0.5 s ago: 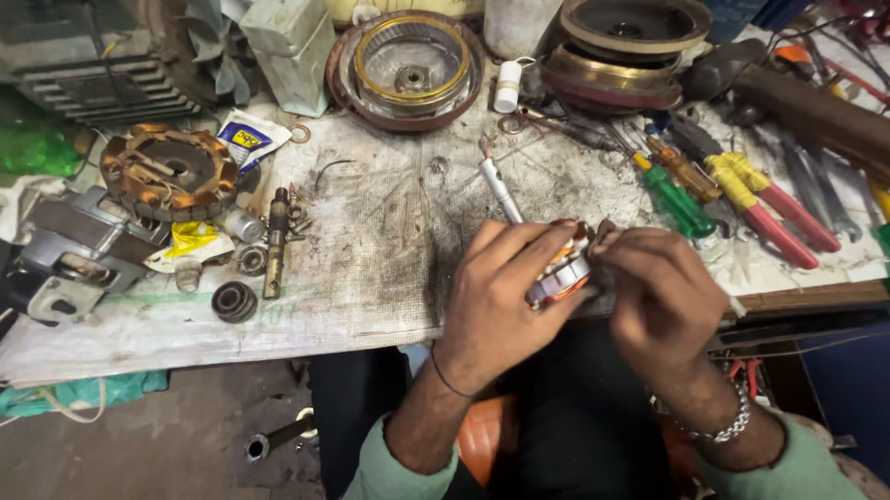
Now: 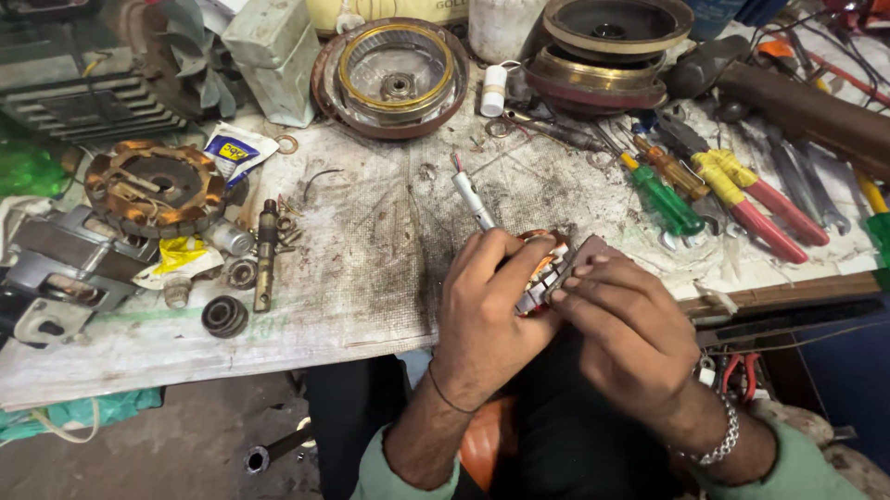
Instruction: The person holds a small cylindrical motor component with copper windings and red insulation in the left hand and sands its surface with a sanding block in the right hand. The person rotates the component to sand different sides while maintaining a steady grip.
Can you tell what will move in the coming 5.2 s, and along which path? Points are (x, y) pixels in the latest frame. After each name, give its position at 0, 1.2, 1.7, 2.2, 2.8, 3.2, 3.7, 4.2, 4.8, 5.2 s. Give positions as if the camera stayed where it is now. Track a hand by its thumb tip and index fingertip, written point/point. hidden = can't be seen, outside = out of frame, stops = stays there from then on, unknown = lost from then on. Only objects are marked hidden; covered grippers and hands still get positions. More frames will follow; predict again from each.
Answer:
gray-brown sanding block: (587, 267) (581, 268) (579, 269) (596, 252) (599, 255) (596, 265) (593, 272) (603, 248) (583, 266) (590, 259)
left hand: (557, 292)/(550, 240) (565, 286)/(558, 239) (564, 288)/(557, 236) (587, 285)/(563, 236) (569, 294)/(567, 238) (580, 293)/(570, 239) (570, 292)/(570, 238) (577, 295)/(555, 236) (562, 302)/(548, 241) (574, 292)/(556, 240)
right hand: (586, 288)/(574, 283) (597, 287)/(576, 280) (603, 298)/(583, 280) (616, 262)/(604, 251) (598, 289)/(590, 275) (598, 287)/(587, 279) (583, 300)/(576, 297) (621, 247)/(610, 245) (595, 288)/(575, 283) (610, 269)/(591, 261)

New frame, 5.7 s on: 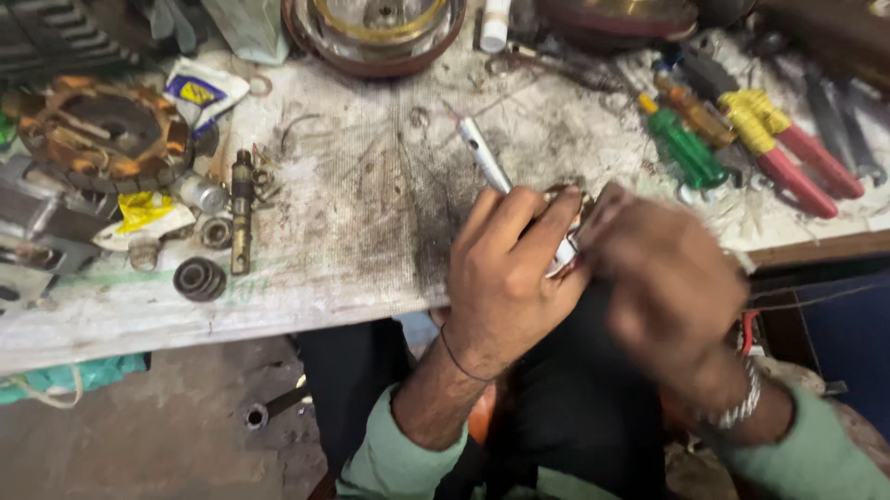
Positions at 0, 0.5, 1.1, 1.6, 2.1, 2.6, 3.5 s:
gray-brown sanding block: (605, 215) (608, 224) (618, 222) (615, 223) (614, 210) (620, 216) (629, 205)
left hand: (591, 239)/(579, 186) (582, 251)/(583, 189) (584, 252)/(585, 191) (589, 254)/(587, 188) (590, 255)/(591, 190) (590, 253)/(588, 190) (607, 250)/(586, 191)
right hand: (606, 243)/(595, 234) (606, 249)/(600, 241) (615, 246)/(608, 238) (625, 253)/(609, 241) (619, 246)/(605, 234) (620, 249)/(606, 243) (662, 213)/(648, 211)

